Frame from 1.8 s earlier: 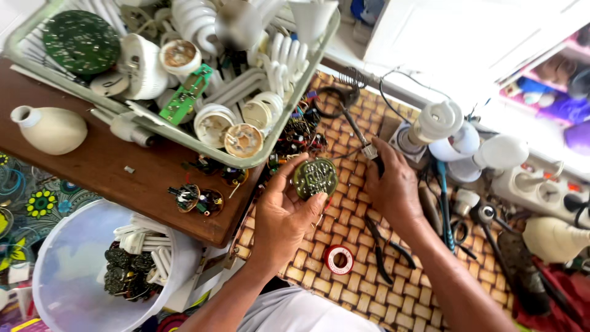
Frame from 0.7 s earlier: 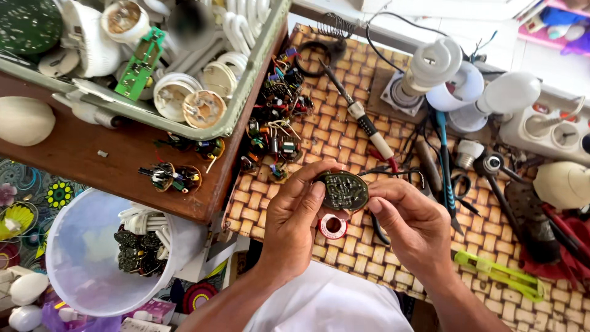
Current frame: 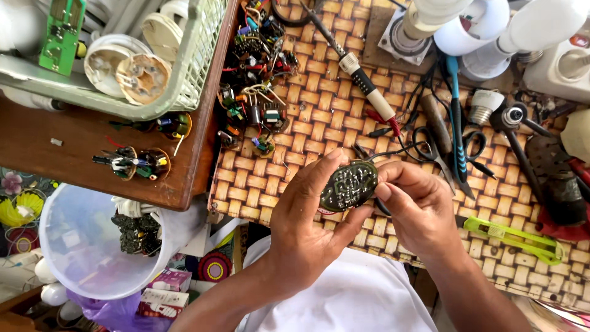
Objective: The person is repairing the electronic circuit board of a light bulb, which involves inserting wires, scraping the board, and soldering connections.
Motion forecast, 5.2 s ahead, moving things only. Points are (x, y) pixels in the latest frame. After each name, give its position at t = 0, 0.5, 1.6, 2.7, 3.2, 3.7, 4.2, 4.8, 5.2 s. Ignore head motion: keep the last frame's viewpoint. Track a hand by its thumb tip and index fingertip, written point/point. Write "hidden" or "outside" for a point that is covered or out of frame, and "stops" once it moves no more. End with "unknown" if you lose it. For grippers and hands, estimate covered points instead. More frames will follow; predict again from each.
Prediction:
round bulb circuit board with red and black wires: (348, 186) (344, 189) (350, 197) (335, 184) (339, 189) (335, 184) (332, 179) (346, 179) (343, 182)
left hand: (369, 206)/(333, 156) (367, 199)/(330, 159) (369, 217)/(348, 166) (349, 212)/(333, 156) (347, 219)/(340, 162) (337, 211)/(340, 160) (341, 211)/(332, 148) (335, 205)/(335, 143) (330, 191)/(337, 157)
right hand: (380, 187)/(374, 188) (370, 197)/(367, 196) (404, 206)/(401, 197) (370, 218)/(384, 212) (393, 189)/(386, 190) (377, 199)/(400, 190) (365, 202)/(367, 180) (373, 188)/(366, 176) (373, 193)/(370, 182)

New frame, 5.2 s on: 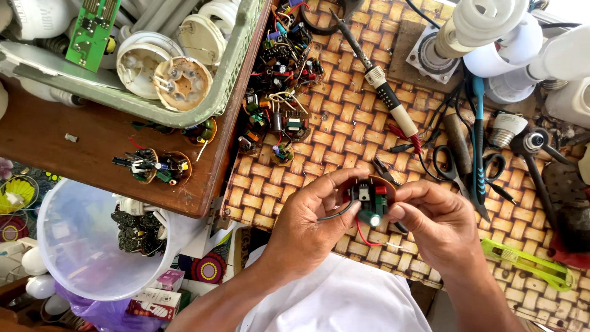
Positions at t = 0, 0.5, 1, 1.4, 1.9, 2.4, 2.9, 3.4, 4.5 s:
round bulb circuit board with red and black wires: (369, 196) (382, 198) (379, 208) (365, 195) (363, 188) (378, 188) (403, 200) (404, 207) (391, 194)
left hand: (359, 207)/(367, 172) (347, 204)/(349, 171) (337, 226)/(347, 205) (339, 209)/(335, 194) (335, 202)/(337, 191) (352, 245)/(362, 222) (362, 268)/(371, 249) (367, 265)/(361, 250) (376, 223)/(368, 205)
right hand: (397, 210)/(393, 197) (406, 209)/(416, 208) (396, 236)/(407, 227) (384, 221)/(388, 218) (391, 198)/(387, 176) (393, 195)/(375, 177) (408, 213)/(384, 179) (413, 207)/(373, 200) (417, 207)/(377, 182)

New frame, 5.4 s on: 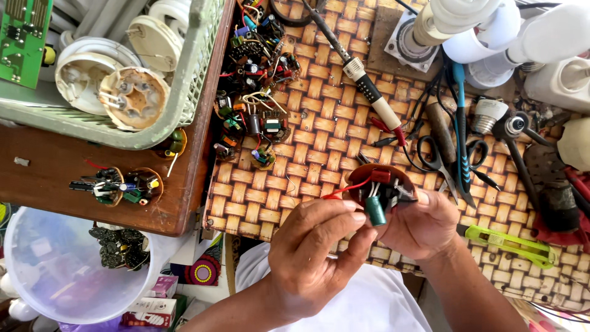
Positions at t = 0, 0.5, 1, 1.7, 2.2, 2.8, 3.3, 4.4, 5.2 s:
round bulb circuit board with red and black wires: (381, 189) (395, 185) (399, 196) (397, 207) (405, 213) (402, 213) (399, 206) (390, 192) (341, 186)
left hand: (371, 229)/(359, 218) (377, 248)/(369, 240) (401, 255)/(388, 240) (428, 258)/(414, 250) (422, 255)/(411, 250) (416, 262)/(412, 253) (409, 244)/(400, 227) (388, 235)/(387, 219) (347, 213)/(322, 186)
right hand: (414, 200)/(357, 173) (430, 185)/(373, 172) (439, 200)/(371, 181) (440, 214)/(374, 192) (439, 220)/(368, 201) (440, 227)/(368, 208) (428, 228)/(371, 194) (427, 194)/(394, 178) (369, 167)/(343, 190)

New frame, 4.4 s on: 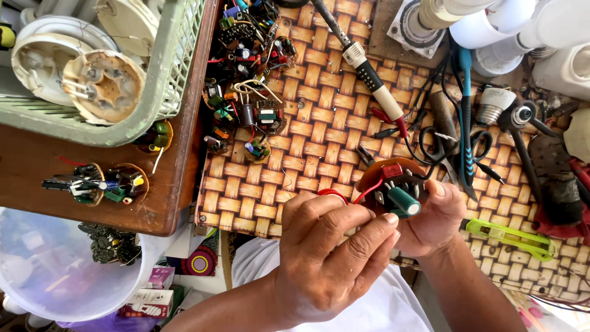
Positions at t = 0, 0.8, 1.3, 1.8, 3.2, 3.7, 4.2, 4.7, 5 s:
round bulb circuit board with red and black wires: (394, 186) (340, 180) (328, 176) (334, 176) (330, 164) (348, 152) (351, 171) (334, 185) (325, 184)
left hand: (393, 235)/(392, 217) (347, 209)/(321, 181) (330, 203)/(313, 190) (340, 208)/(326, 200) (329, 202)/(311, 185) (325, 214)/(327, 193) (341, 216)/(322, 171) (310, 218)/(307, 175) (309, 207)/(302, 174)
right hand: (432, 187)/(396, 170) (371, 159)/(342, 184) (359, 163)/(334, 169) (351, 164)/(329, 160) (356, 170)/(346, 165) (362, 169)/(362, 157) (370, 189)/(377, 174) (360, 204)/(362, 187) (351, 204)/(348, 187)

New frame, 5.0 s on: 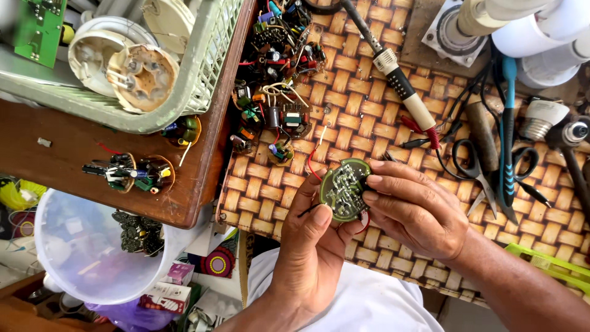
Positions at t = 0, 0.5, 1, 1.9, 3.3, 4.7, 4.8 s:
round bulb circuit board with red and black wires: (346, 189) (346, 183) (363, 185) (357, 185) (354, 185) (352, 180) (353, 178)
left hand: (327, 211)/(323, 178) (337, 210)/(311, 170) (355, 229)/(305, 177) (353, 218)/(309, 176) (352, 214)/(312, 160) (320, 191)/(333, 162) (321, 194)/(330, 162)
right hand: (371, 212)/(370, 194) (357, 214)/(361, 189) (369, 232)/(387, 146) (365, 223)/(381, 151) (353, 220)/(373, 149) (351, 216)/(380, 153) (350, 216)/(379, 152)

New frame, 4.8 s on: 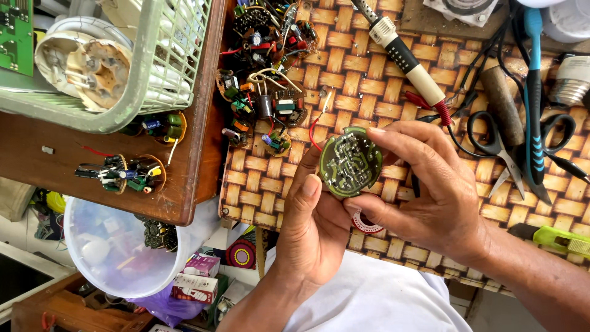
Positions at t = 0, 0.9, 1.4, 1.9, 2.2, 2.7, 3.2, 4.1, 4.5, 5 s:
round bulb circuit board with red and black wires: (350, 162) (396, 169) (371, 169) (348, 171) (345, 170) (344, 170) (311, 156) (407, 155) (436, 155) (412, 132)
wooden-handled scraping knife: (513, 132) (513, 132) (513, 132) (513, 132) (513, 132) (513, 132) (513, 132) (513, 132) (517, 124) outside
blue and black toothbrush: (534, 94) (534, 94) (534, 94) (534, 94) (534, 94) (534, 94) (534, 94) (534, 94) (566, 81) (561, 74)
left hand: (316, 181)/(328, 147) (343, 224)/(299, 180) (379, 208)/(319, 140) (356, 202)/(308, 137) (352, 207)/(306, 141) (346, 208)/(317, 138) (316, 199)/(297, 122) (403, 192)/(391, 115) (442, 197)/(426, 121) (418, 173)/(403, 98)
right hand: (349, 203)/(376, 131) (436, 193)/(369, 143) (417, 179)/(355, 152) (391, 176)/(366, 184) (389, 183)/(376, 181) (381, 187)/(360, 179) (424, 186)/(381, 176) (539, 160)/(565, 136) (530, 135)/(541, 128) outside

